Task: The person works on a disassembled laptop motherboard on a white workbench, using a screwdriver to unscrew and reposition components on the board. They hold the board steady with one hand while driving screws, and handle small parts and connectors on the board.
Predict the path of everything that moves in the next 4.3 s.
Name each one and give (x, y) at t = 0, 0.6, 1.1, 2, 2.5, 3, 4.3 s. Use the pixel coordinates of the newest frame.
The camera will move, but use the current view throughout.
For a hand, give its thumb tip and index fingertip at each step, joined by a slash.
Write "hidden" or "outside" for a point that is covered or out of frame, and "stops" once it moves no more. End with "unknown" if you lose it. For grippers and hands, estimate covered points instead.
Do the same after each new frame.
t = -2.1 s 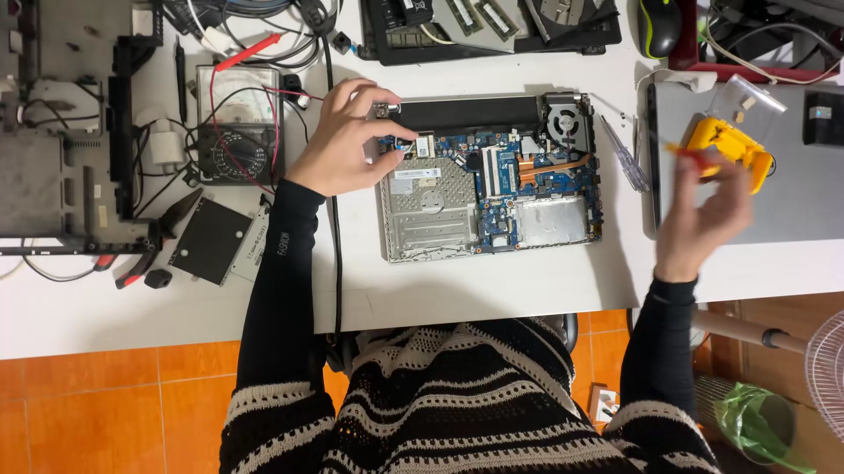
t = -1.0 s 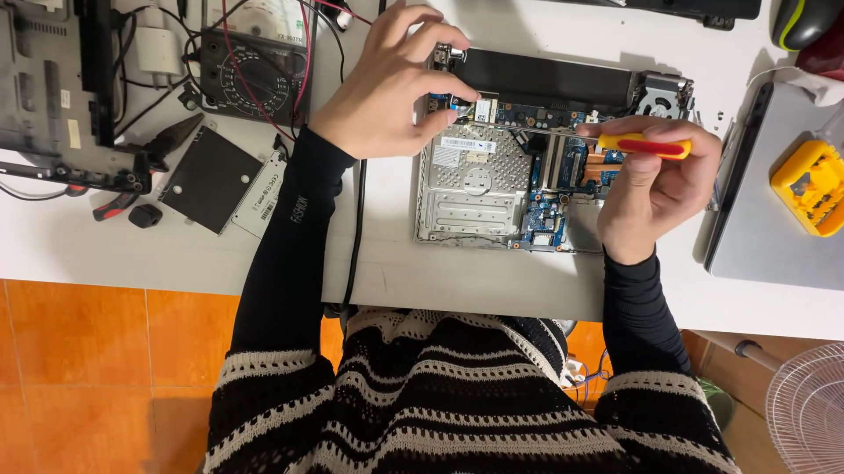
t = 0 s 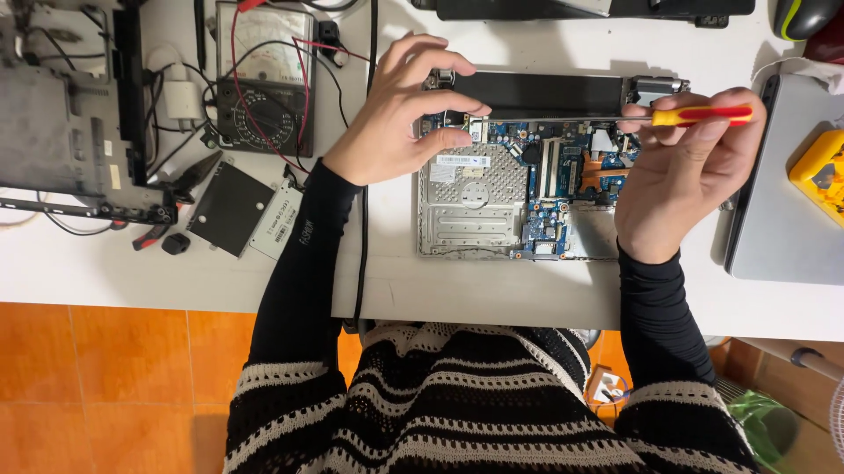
yellow and red screwdriver: (662, 117) (656, 122) (649, 128) (601, 158) (601, 150) (604, 146) (609, 140)
left hand: (470, 145)/(479, 120) (473, 138)/(465, 124) (472, 135)/(465, 126) (467, 138)/(464, 130) (469, 141)/(467, 135) (470, 144)/(470, 136) (451, 123)/(451, 117)
right hand: (717, 125)/(702, 115) (709, 126)/(695, 118) (701, 132)/(693, 119) (613, 177)/(664, 139) (618, 175)/(672, 123) (624, 163)/(668, 125) (635, 148)/(675, 128)

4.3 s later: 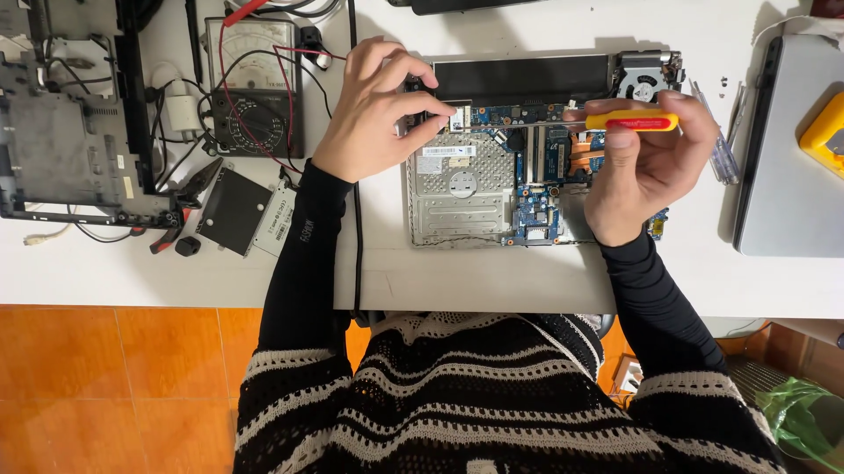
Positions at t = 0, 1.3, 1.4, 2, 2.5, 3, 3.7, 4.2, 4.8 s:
yellow and red screwdriver: (595, 122) (517, 104) (503, 85) (441, 100) hidden hidden hidden hidden hidden
left hand: (442, 122)/(441, 116) (440, 121)/(432, 117) (441, 122)/(432, 116) (434, 122)/(427, 109) (431, 125)/(433, 109) (435, 121)/(427, 93) (431, 136)/(428, 105) (428, 136)/(428, 113) (433, 154)/(434, 115)
right hand: (620, 128)/(660, 104) (513, 111)/(564, 74) (482, 103)/(527, 60) (426, 124)/(413, 76) (440, 124)/(403, 81) (443, 133)/(407, 111) (450, 178)/(411, 152) (447, 188)/(413, 173) (459, 181)/(399, 196)

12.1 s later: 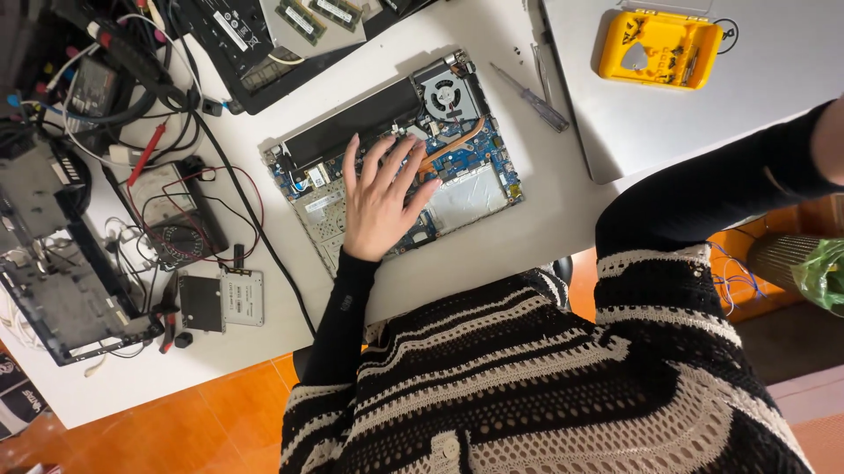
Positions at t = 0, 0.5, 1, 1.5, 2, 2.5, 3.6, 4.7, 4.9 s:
yellow and red screwdriver: hidden hidden hidden (664, 7) (679, 15) (655, 17) (642, 23) (649, 20) (639, 16)
tiny dark screw: hidden hidden hidden hidden hidden hidden (537, 41) (528, 44) (519, 43)
left hand: (438, 183)/(418, 147) (432, 179)/(417, 147) (362, 192)/(371, 166) (244, 185)/(274, 188) (299, 171)/(307, 167) (302, 157)/(306, 155) (305, 156)/(308, 152) (316, 154)/(318, 151) (316, 153)/(318, 149)

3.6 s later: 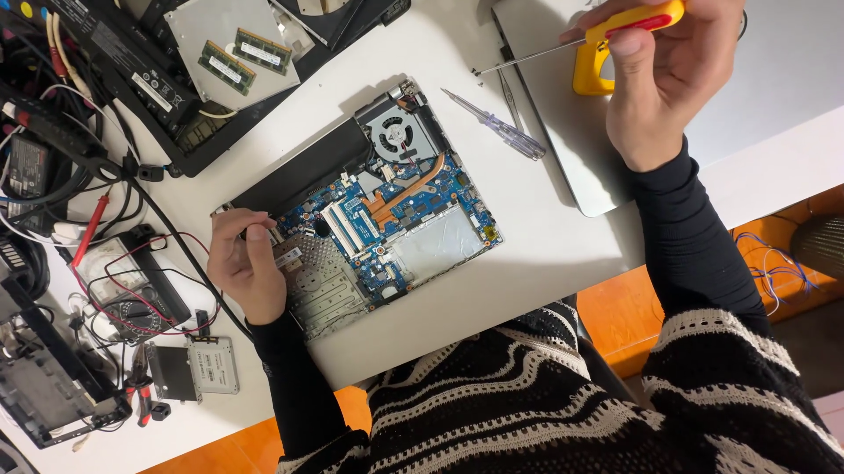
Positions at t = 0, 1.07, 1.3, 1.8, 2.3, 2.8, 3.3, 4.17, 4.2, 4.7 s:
yellow and red screwdriver: (596, 34) (615, 18) (606, 10) (606, 8) (580, 3) (483, 62) (463, 97) (460, 102) (460, 102) (463, 112)
tiny dark screw: (475, 72) (474, 68) (467, 66) (462, 74) (436, 82) (367, 164) (351, 191) (354, 199) stops
left hand: (258, 222)/(262, 217) (269, 218)/(272, 213) (269, 217)/(272, 212) (263, 223)/(257, 212) (279, 208)/(268, 190) (339, 215)/(320, 195) (355, 220)/(331, 208) (351, 211)/(338, 207) stops
right hand: (628, 44)/(652, 4) (673, 5)/outside outside outside outside (521, 39)/(510, 34) (493, 76)/(487, 69) (489, 77)/(487, 79) (490, 77)/(488, 79) (492, 90)/(495, 82)

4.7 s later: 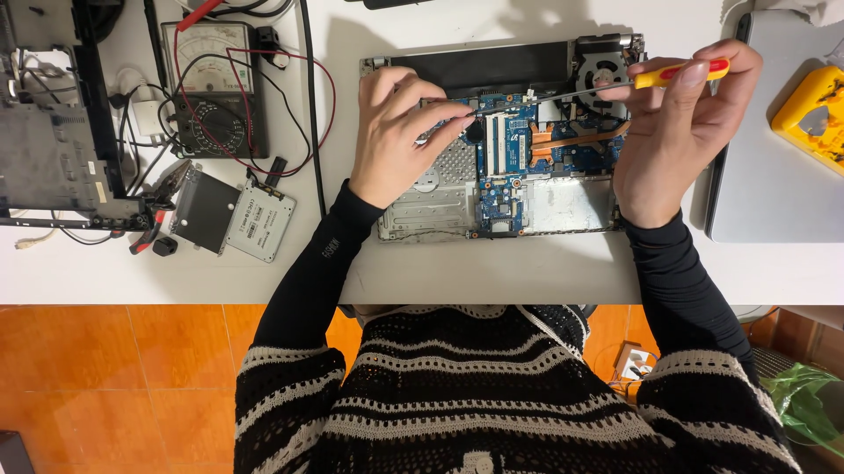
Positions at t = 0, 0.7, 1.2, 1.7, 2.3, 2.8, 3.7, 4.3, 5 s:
yellow and red screwdriver: (642, 80) (628, 122) (550, 77) (518, 34) (486, 33) (481, 39) (478, 45) (474, 54) (453, 56)
left hand: (470, 122)/(460, 111) (467, 124)/(461, 116) (450, 98)/(444, 88) (446, 119)/(436, 76) (441, 131)/(433, 102) (442, 131)/(431, 101) (444, 132)/(433, 100) (421, 119)/(396, 61) (263, 31)/(299, 8)
right hand: (699, 70)/(692, 67) (660, 148)/(698, 103) (572, 88)/(602, 29) (522, 58)/outside (484, 58)/(502, 4) (479, 67)/(493, 13) (477, 73)/(482, 21) (478, 67)/(474, 17) (452, 63)/(432, 20)

